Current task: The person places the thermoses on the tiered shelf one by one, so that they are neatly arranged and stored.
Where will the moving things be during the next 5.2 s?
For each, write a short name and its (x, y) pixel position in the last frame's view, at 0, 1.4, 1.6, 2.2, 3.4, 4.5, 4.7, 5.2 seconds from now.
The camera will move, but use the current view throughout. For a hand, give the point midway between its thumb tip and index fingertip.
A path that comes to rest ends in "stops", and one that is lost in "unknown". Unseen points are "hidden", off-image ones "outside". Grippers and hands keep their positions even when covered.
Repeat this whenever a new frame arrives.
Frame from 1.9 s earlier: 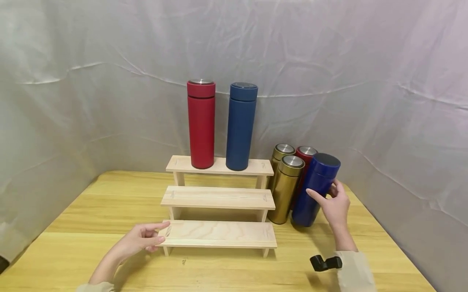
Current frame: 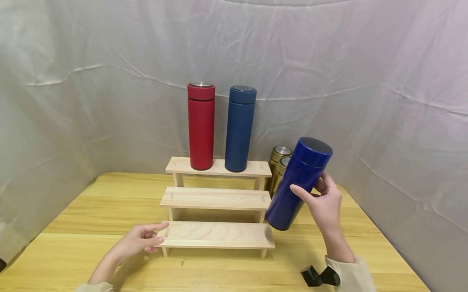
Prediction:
glossy dark blue thermos: (298, 184) (248, 172) (242, 169) (222, 163) (198, 160) (195, 161) stops
right hand: (302, 176) (252, 164) (245, 162) (225, 155) (202, 151) (198, 152) (199, 151) (209, 154)

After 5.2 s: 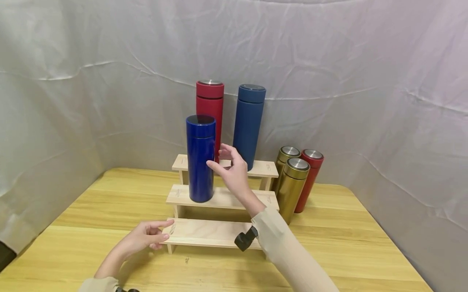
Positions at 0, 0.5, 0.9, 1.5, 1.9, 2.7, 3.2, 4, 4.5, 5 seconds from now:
right hand: (216, 153) (229, 163) (237, 169) (258, 178) (274, 176) (297, 177) (307, 174) (297, 178) (294, 182) (293, 184)

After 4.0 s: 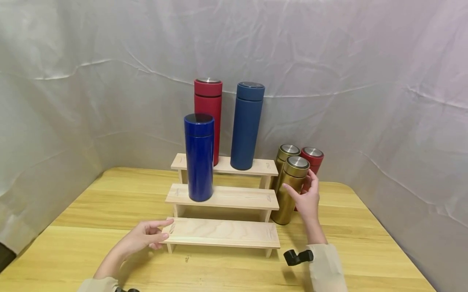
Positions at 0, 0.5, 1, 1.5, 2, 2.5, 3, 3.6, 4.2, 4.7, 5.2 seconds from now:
gold thermos with steel lid: (290, 191) (290, 191) (290, 190) (289, 191) (295, 187) (304, 181) (312, 177) (307, 171) (285, 168) (269, 164) (254, 161)
right hand: (297, 176) (294, 181) (293, 183) (292, 183) (299, 177) (309, 173) (315, 169) (310, 162) (288, 160) (272, 156) (256, 152)

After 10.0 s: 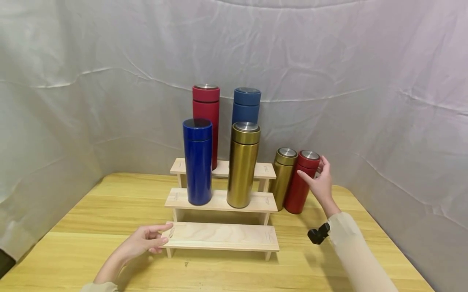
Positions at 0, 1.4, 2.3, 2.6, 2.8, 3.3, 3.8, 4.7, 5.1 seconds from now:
glossy red thermos with steel lid: (301, 182) (308, 183) (303, 190) (300, 192) (299, 194) (286, 197) (268, 197) (225, 200) (208, 199)
right hand: (313, 164) (318, 164) (314, 168) (311, 171) (311, 172) (299, 175) (281, 175) (235, 177) (216, 178)

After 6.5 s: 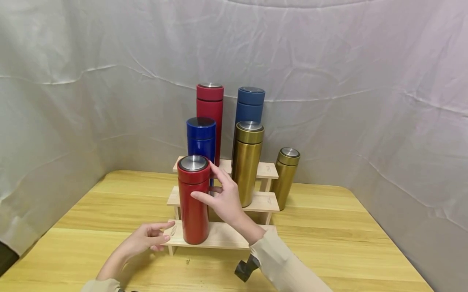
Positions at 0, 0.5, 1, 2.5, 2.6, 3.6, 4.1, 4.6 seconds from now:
right hand: (201, 176) (206, 179) (215, 184) (265, 191) (269, 191) (294, 170) (296, 161) (293, 160)

